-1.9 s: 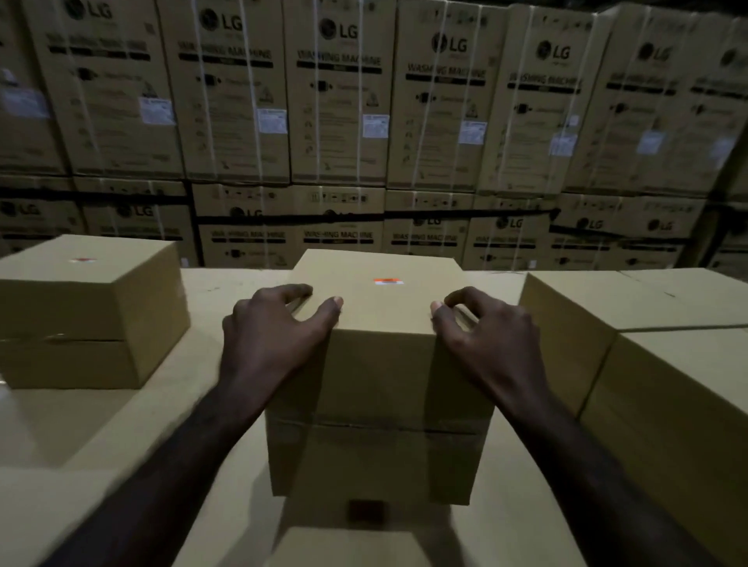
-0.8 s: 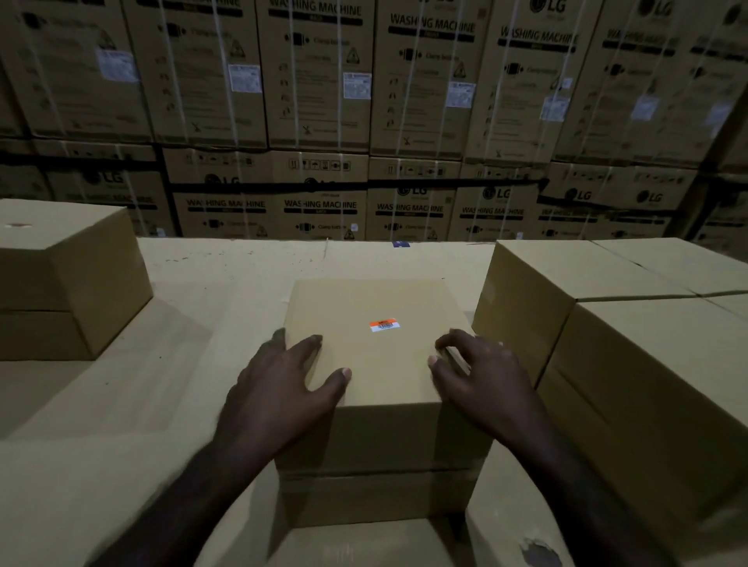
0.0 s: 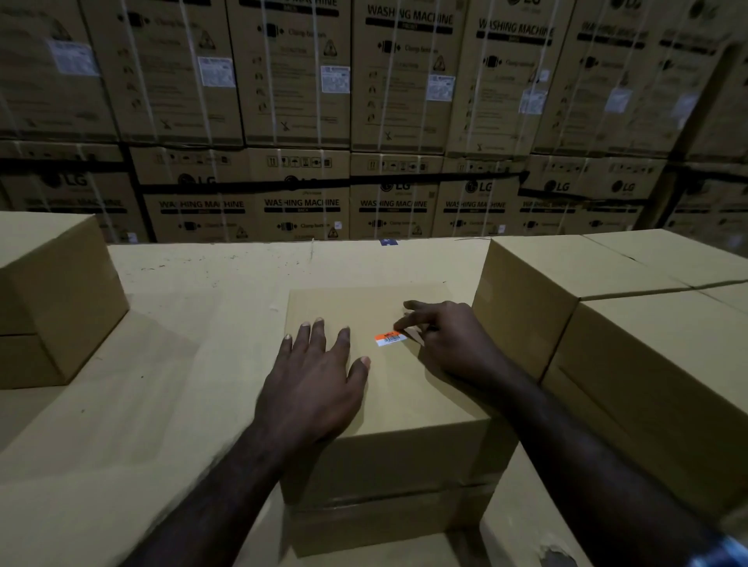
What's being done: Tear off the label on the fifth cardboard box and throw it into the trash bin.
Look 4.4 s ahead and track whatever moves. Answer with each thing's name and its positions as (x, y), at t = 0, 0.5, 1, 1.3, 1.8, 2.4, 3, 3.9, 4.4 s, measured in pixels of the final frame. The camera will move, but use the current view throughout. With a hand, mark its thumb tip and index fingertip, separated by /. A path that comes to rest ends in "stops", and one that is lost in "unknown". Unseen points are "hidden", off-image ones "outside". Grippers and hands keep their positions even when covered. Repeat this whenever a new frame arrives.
right hand: (427, 334)/(393, 322) (425, 336)/(401, 322) (426, 334)/(392, 325) (426, 329)/(398, 324) (423, 326)/(398, 329) (422, 328)/(393, 330) (425, 323)/(397, 312) (400, 320)/(395, 322) (395, 320)/(392, 319)

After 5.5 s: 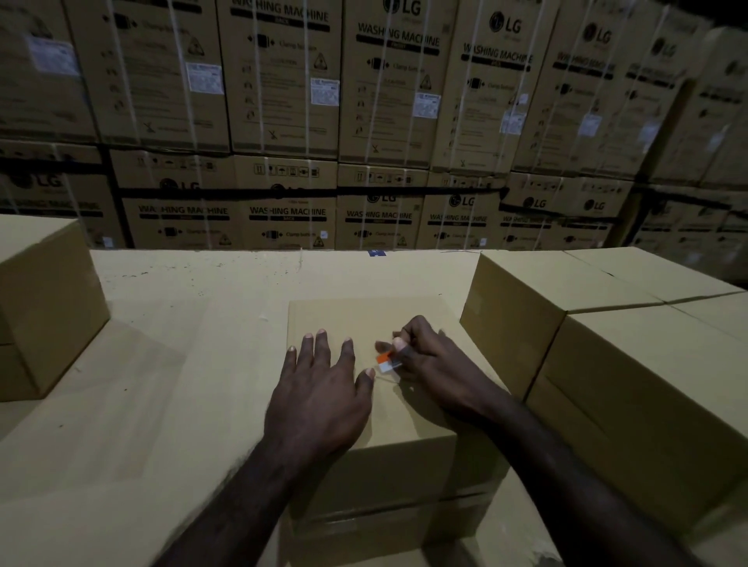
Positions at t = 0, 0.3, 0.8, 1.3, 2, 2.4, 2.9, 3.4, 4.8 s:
orange and white label: (388, 361) (398, 356) (389, 359) (519, 383) outside outside outside outside hidden
left hand: (373, 366)/(350, 329) (373, 368)/(350, 331) (368, 368)/(347, 332) (420, 375)/(398, 326) outside outside outside outside outside
right hand: (395, 335)/(395, 346) (403, 330)/(405, 341) (397, 334)/(398, 343) (539, 363)/(535, 373) outside outside outside outside outside

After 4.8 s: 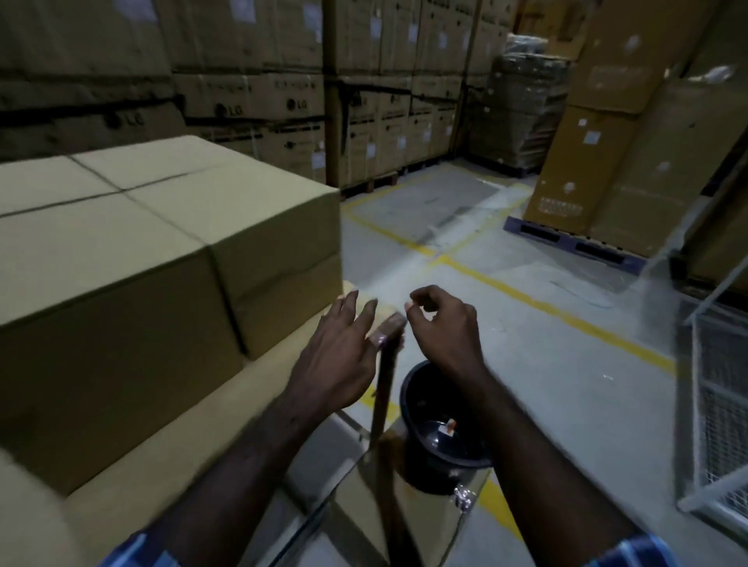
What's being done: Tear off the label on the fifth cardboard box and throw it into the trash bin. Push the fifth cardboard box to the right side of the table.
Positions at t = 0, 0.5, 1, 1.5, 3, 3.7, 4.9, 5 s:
small taped cardboard box: outside outside outside outside outside (164, 77) (193, 109) (191, 106)
left hand: (373, 330)/(373, 289) outside outside unknown
right hand: (410, 302)/(411, 297) outside outside outside outside outside outside outside

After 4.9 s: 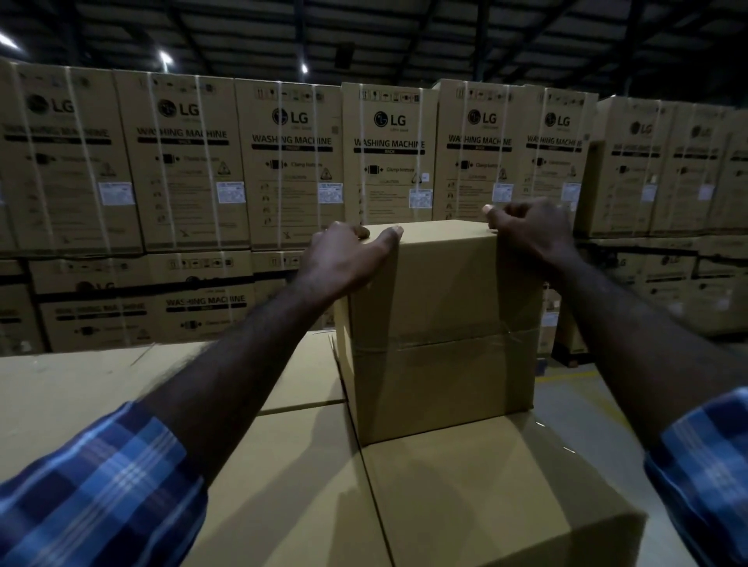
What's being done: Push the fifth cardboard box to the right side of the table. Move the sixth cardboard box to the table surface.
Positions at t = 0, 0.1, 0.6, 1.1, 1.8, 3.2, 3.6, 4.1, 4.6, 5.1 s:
small taped cardboard box: (437, 331) (436, 331) (443, 312) stops
left hand: (395, 228)/(369, 228) (398, 226)/(368, 228) (339, 215)/(312, 198) outside unknown
right hand: (488, 207)/(490, 218) (490, 200)/(493, 218) (433, 199)/(454, 219) outside outside outside outside outside outside outside

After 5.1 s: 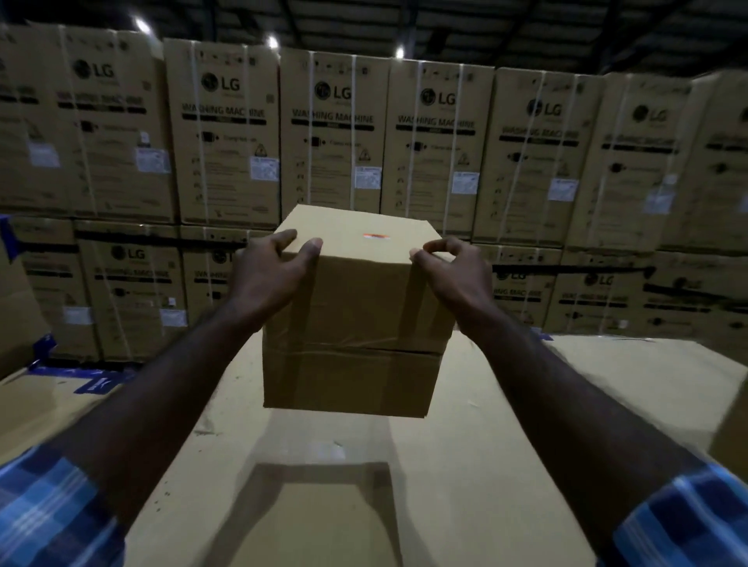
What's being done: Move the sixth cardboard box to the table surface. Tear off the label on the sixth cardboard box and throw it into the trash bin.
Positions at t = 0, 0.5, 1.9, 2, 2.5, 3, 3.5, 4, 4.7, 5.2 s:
small taped cardboard box: (356, 310) (551, 338) outside outside outside stops
orange and white label: (375, 236) (635, 234) outside outside outside stops
left hand: (317, 241)/(293, 224) (593, 237)/(525, 209) outside outside outside/(746, 467) outside outside outside stops
right hand: (414, 248)/(427, 241) (713, 253)/(702, 240) outside outside outside outside outside outside outside outside

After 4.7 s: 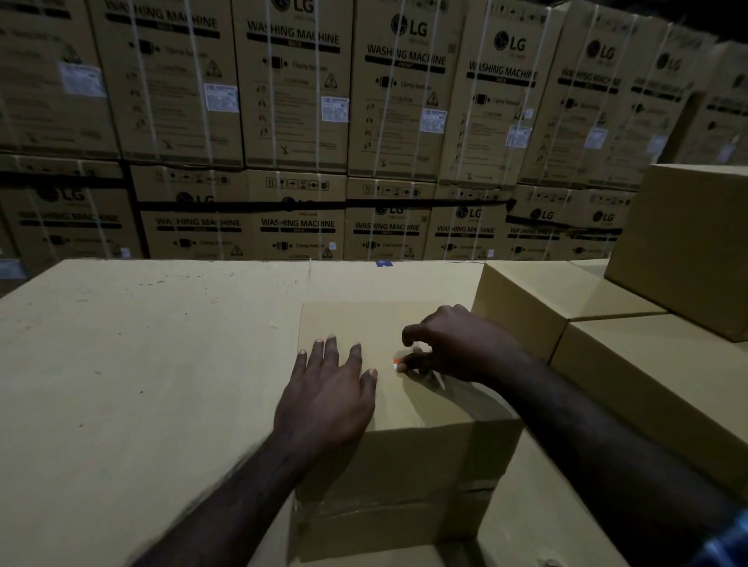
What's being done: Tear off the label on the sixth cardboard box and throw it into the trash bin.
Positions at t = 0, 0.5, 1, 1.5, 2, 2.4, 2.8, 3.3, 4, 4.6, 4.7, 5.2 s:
right hand: (413, 356)/(400, 334) (417, 353)/(390, 351) (411, 353)/(388, 357) (407, 348)/(393, 336) (417, 358)/(390, 355) (396, 358)/(388, 336) (406, 352)/(385, 340) (402, 359)/(386, 339) (410, 350)/(387, 343) (405, 352)/(388, 344) (406, 353)/(388, 351) (401, 351)/(383, 337)

